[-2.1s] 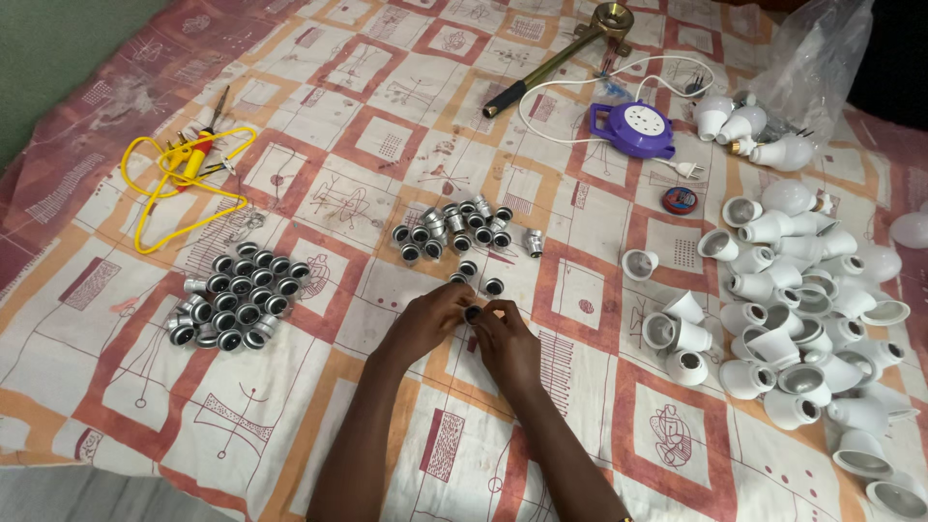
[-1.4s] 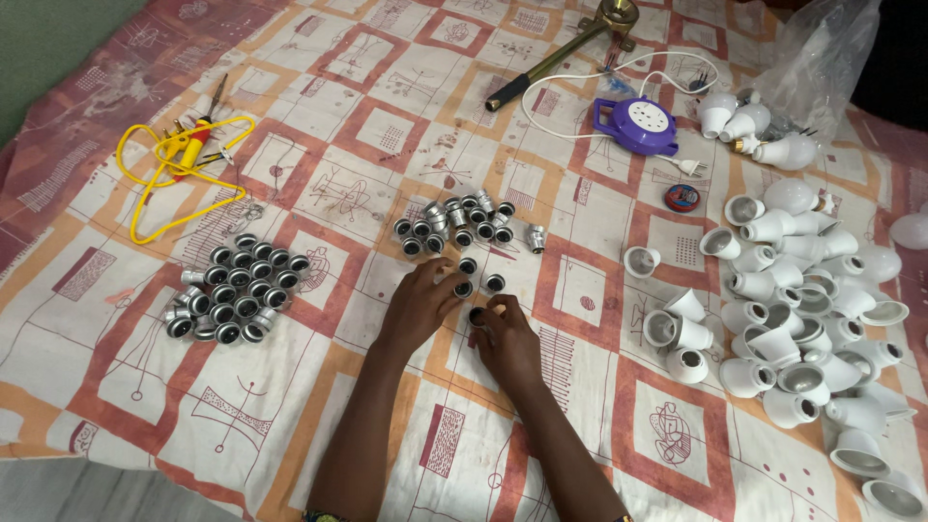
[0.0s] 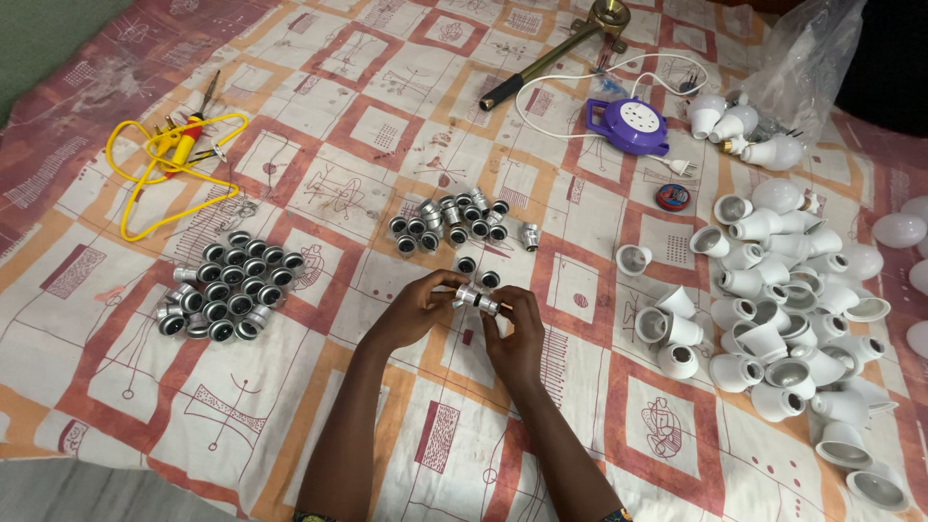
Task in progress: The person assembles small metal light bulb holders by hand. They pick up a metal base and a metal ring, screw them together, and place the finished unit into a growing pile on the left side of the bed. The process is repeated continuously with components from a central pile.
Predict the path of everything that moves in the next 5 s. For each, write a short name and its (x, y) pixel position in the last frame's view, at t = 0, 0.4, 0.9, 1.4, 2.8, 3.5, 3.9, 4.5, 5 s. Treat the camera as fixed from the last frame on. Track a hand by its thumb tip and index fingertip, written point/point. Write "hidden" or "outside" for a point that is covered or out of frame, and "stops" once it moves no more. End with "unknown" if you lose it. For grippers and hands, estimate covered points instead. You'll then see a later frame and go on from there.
metal bulb base with black insert: (487, 304) (486, 305) (488, 305) (487, 308) (482, 309) (485, 308) (486, 308) (488, 326) (495, 324)
metal bulb base with black insert: (465, 296) (466, 296) (467, 297) (461, 292) (468, 301) (469, 301) (471, 302) (463, 291) (485, 308)

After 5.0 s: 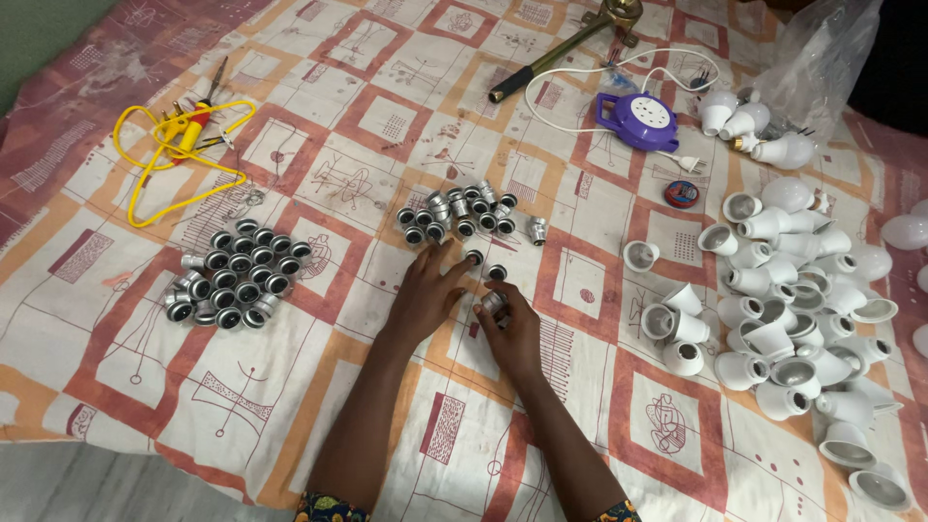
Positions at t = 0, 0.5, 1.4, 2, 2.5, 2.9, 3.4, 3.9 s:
metal bulb base with black insert: (493, 302) (492, 305) (493, 307) (485, 312) (421, 298) (370, 286) (306, 272) (306, 272)
metal bulb base with black insert: (474, 258) hidden hidden (297, 257) stops
left hand: (462, 291)/(469, 261) (393, 259)/(387, 255) (296, 256)/(289, 258) (480, 327)/(489, 292) (354, 252)/(347, 254) (312, 257)/(309, 261) (478, 313)/(488, 287) (481, 314)/(485, 297)
right hand: (474, 308)/(487, 285) (478, 312)/(488, 289) (476, 314)/(489, 289) (472, 326)/(497, 296) (471, 321)/(494, 292) (476, 317)/(490, 297) (492, 320)/(496, 292) (482, 314)/(507, 286)

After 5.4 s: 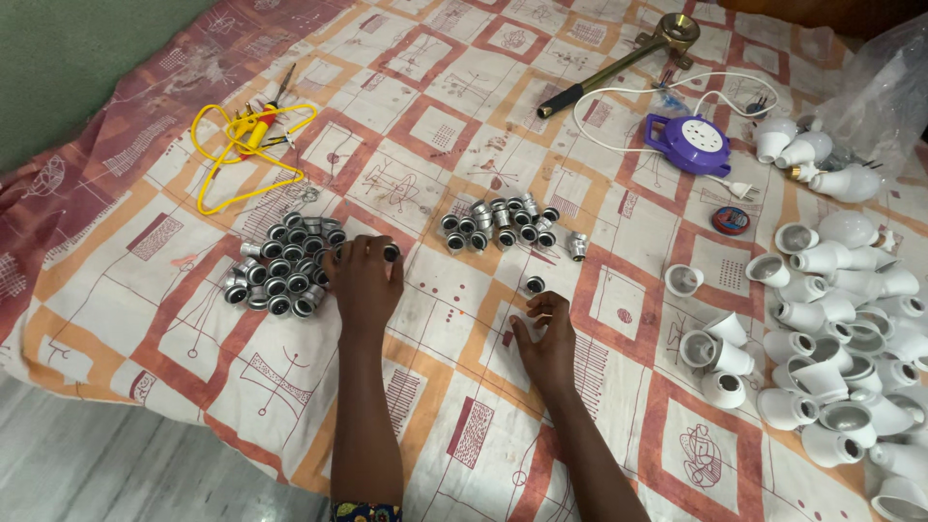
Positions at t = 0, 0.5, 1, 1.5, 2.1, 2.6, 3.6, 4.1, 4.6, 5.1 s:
metal bulb base with black insert: (390, 252) (364, 245) (360, 250) (350, 247) (345, 249) (341, 251) (341, 251) (341, 251) hidden hidden
metal bulb base with black insert: (534, 284) (534, 284) (534, 284) (534, 284) (534, 284) (534, 284) (502, 307) (473, 289) (367, 257) (364, 258)
left hand: (397, 260)/(387, 244) (374, 253)/(358, 235) (370, 258)/(353, 242) (373, 263)/(366, 240) (386, 252)/(377, 228) (453, 270)/(453, 250) (496, 320)/(510, 293) (474, 304)/(473, 280) (371, 266)/(357, 253) (380, 271)/(358, 249)
right hand: (511, 320)/(537, 300) (514, 319)/(536, 300) (515, 319)/(536, 302) (514, 320)/(535, 303) (515, 319)/(534, 304) (518, 316)/(532, 299) (512, 325)/(508, 306) (522, 320)/(521, 311) stops

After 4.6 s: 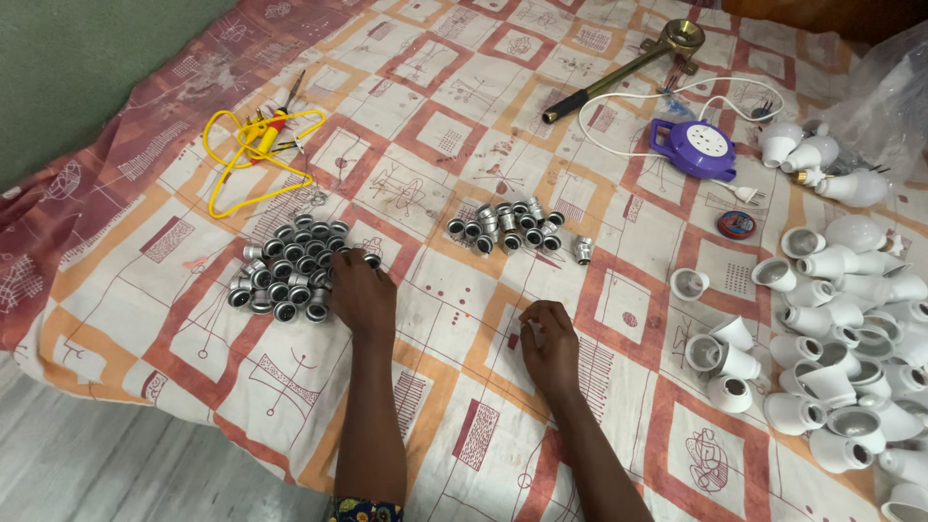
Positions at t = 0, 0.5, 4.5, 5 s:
left hand: (375, 270)/(361, 257) (384, 275)/(362, 253) (472, 267)/(473, 257) (466, 270)/(468, 261)

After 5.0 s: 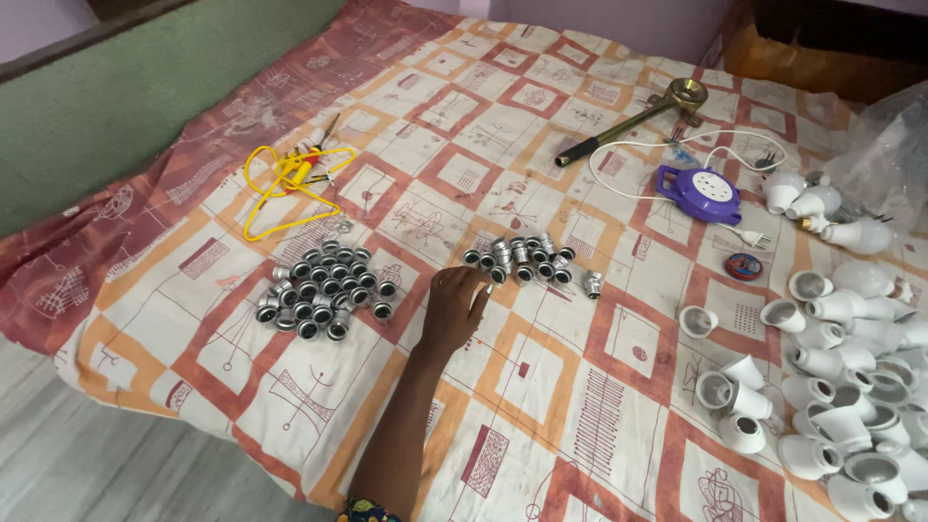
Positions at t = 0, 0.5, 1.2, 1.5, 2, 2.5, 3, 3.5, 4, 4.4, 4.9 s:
metal bulb base with black insert: (497, 276) (497, 276) (497, 276) (497, 276) (501, 283) (492, 302) (499, 311) (509, 319) (509, 310) stops
left hand: (487, 289)/(488, 281) (490, 289)/(490, 282) (489, 296)/(492, 287) (487, 295)/(491, 278) (494, 307)/(498, 282) (497, 306)/(494, 299) (504, 318)/(504, 308) (512, 335)/(518, 308) (511, 319)/(511, 288) (493, 291)/(489, 257) (495, 301)/(492, 271)

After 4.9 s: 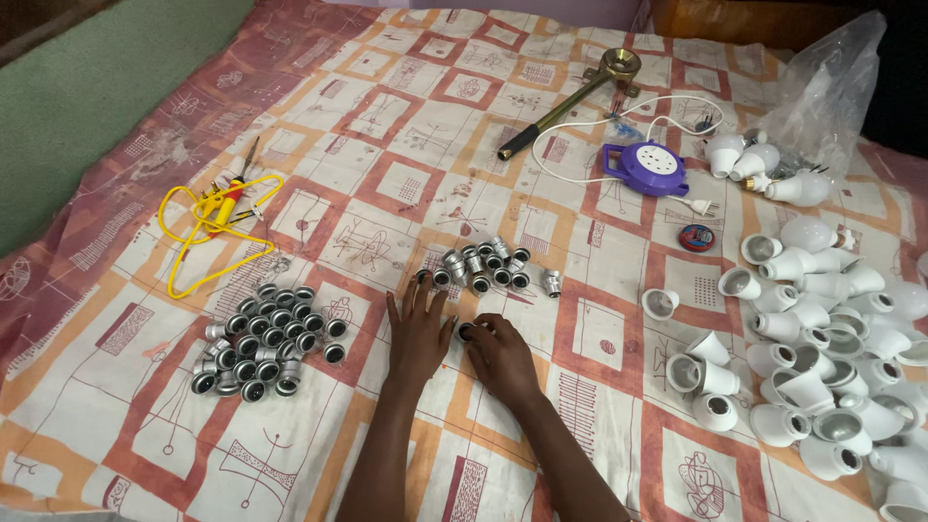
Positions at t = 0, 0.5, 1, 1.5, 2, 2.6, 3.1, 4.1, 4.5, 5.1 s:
metal bulb base with black insert: (423, 277) (425, 284) (430, 290) (435, 296) (443, 295) (464, 302) (477, 331) hidden hidden (325, 330)
metal bulb base with black insert: (441, 278) (441, 278) (445, 300) (452, 306) (459, 309) (506, 317) (507, 326) (511, 327) (511, 327) (517, 316)
left hand: (452, 320)/(445, 290) (451, 320)/(437, 281) (441, 318)/(439, 301) (438, 330)/(446, 306) (449, 322)/(454, 308) (460, 322)/(466, 314) (480, 340)/(482, 322) (342, 309)/(338, 306) (340, 316)/(340, 312) (444, 321)/(450, 300)
right hand: (470, 348)/(468, 333) (470, 348)/(468, 333) (466, 345)/(471, 326) (466, 343)/(472, 325) (470, 339)/(475, 316) (502, 324)/(504, 310) (496, 319)/(491, 319) (499, 319)/(492, 324) (499, 318)/(492, 324) (503, 319)/(511, 306)

